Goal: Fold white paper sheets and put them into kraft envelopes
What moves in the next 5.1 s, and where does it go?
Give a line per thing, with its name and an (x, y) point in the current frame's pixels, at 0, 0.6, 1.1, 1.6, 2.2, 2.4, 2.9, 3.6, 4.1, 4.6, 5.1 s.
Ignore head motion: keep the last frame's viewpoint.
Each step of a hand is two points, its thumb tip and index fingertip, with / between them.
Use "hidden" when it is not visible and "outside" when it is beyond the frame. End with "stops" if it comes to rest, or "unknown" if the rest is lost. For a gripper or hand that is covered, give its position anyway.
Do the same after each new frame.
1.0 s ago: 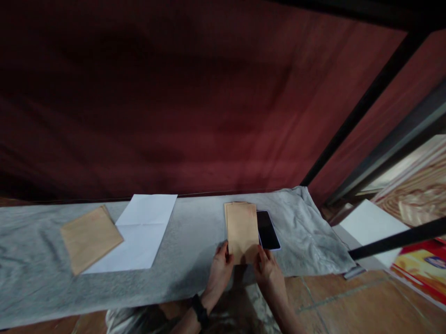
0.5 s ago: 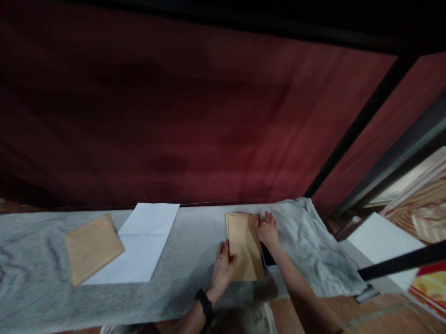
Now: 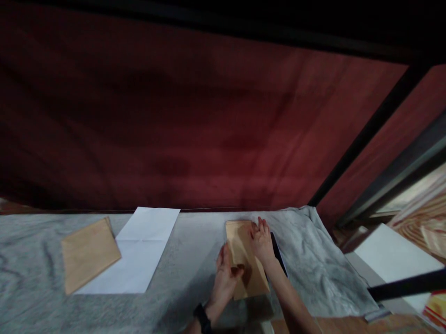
left hand: (238, 274)/(229, 247) (228, 296)/(234, 267) (230, 290)/(235, 265) (232, 287)/(237, 261) (234, 295)/(236, 268) (235, 296)/(237, 270) (236, 291)/(237, 270) (238, 295)/(237, 270) (242, 296)/(242, 276) (240, 295)/(242, 280) (234, 295)/(243, 286)
right hand: (252, 233)/(251, 228) (261, 292)/(256, 296) (263, 263)/(258, 262) (250, 233)/(247, 227) (242, 221)/(242, 215) (237, 223)/(238, 220) (228, 227)/(238, 219) (232, 226)/(237, 222) (233, 228)/(235, 225) (232, 238)/(230, 229) (257, 267)/(251, 259)

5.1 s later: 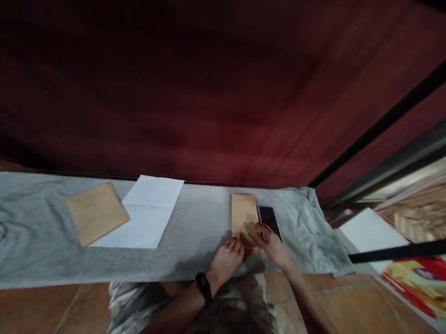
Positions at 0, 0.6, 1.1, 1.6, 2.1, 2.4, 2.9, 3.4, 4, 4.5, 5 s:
white paper sheet: (144, 210) (144, 210) (144, 210) (144, 210) (144, 210) (144, 210) (144, 210) (144, 210) (145, 213) (154, 208) (186, 231)
left hand: (237, 253)/(244, 247) (236, 241)/(234, 235) (240, 235)/(236, 228) unknown
right hand: (258, 233)/(252, 227) (261, 250)/(250, 240) (260, 243)/(249, 230) (258, 255)/(249, 241) (254, 251)/(247, 238) (256, 254)/(248, 237) (255, 249)/(246, 236) (192, 253)/(188, 237) (191, 254)/(188, 238) (193, 253)/(188, 240) (210, 238)/(208, 231)

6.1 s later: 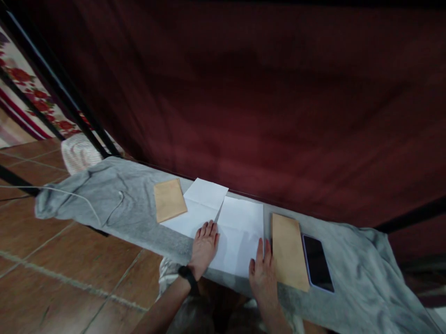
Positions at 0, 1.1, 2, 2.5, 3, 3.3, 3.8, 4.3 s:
left hand: (215, 235)/(216, 225) (233, 253)/(237, 236) (237, 229)/(240, 214) (238, 220)/(241, 209) (243, 221)/(243, 210) (239, 214)/(241, 206) (236, 207)/(234, 198) (237, 214)/(239, 205)
right hand: (255, 260)/(261, 243) (236, 250)/(241, 234) (242, 226)/(245, 215) (243, 211)/(244, 205) (252, 203)/(248, 201) (245, 207)/(244, 202) (246, 211)/(256, 204) (247, 211)/(254, 204)

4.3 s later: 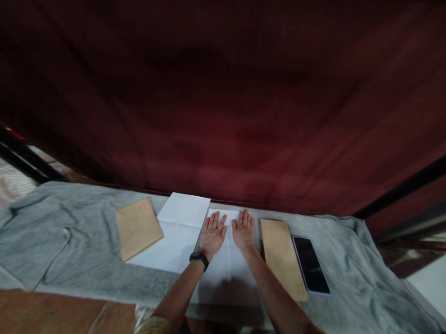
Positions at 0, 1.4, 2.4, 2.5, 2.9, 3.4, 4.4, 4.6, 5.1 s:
left hand: (224, 228)/(225, 216) (219, 280)/(224, 260) (239, 254)/(237, 238) (237, 245)/(236, 230) (238, 226)/(234, 212) (236, 249)/(237, 233) (209, 308)/(207, 279) stops
right hand: (234, 222)/(241, 212) (224, 268)/(227, 249) (237, 282)/(242, 262) (237, 282)/(242, 262) (235, 285)/(243, 263) (236, 284)/(243, 263) (238, 299)/(249, 273) (240, 305)/(251, 279) (235, 314)/(246, 284)

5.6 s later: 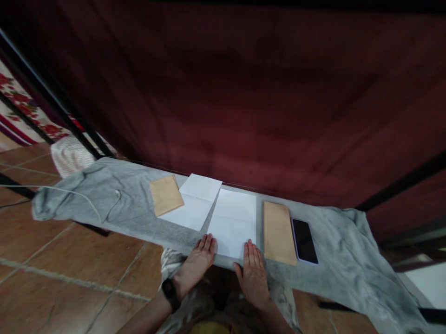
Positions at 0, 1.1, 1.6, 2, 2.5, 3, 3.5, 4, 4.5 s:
left hand: (208, 254)/(216, 242) (203, 228)/(204, 217) (210, 224)/(210, 211) (210, 228)/(211, 216) (212, 229)/(216, 221) (233, 232)/(233, 219) (229, 231)/(232, 219) (231, 220)/(230, 209) (235, 228)/(239, 218)
right hand: (236, 264)/(246, 245) (254, 241)/(251, 243) (251, 234)/(257, 224) (251, 236)/(253, 223) (232, 236)/(236, 224) (237, 236)/(239, 224) (235, 225)/(238, 214) (239, 224)/(244, 214) (240, 225)/(245, 215)

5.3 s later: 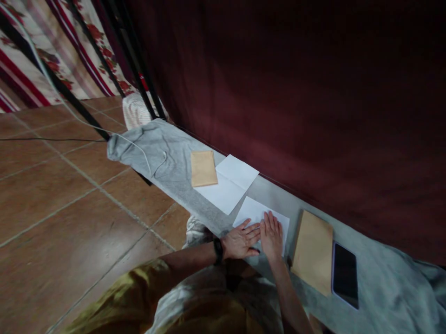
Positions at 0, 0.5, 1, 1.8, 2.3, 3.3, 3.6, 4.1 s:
left hand: (259, 255)/(266, 236) (258, 254)/(259, 229) (259, 230)/(258, 213) (257, 216)/(259, 203) (258, 214)/(256, 200) (251, 227)/(253, 212) (246, 230)/(247, 214) (272, 241)/(273, 227)
right hand: (262, 225)/(265, 214) (268, 230)/(276, 219) (268, 229)/(277, 219) (264, 218)/(272, 210) (272, 222)/(286, 217) (260, 235)/(272, 225) (263, 240)/(279, 231) (272, 247)/(280, 233)

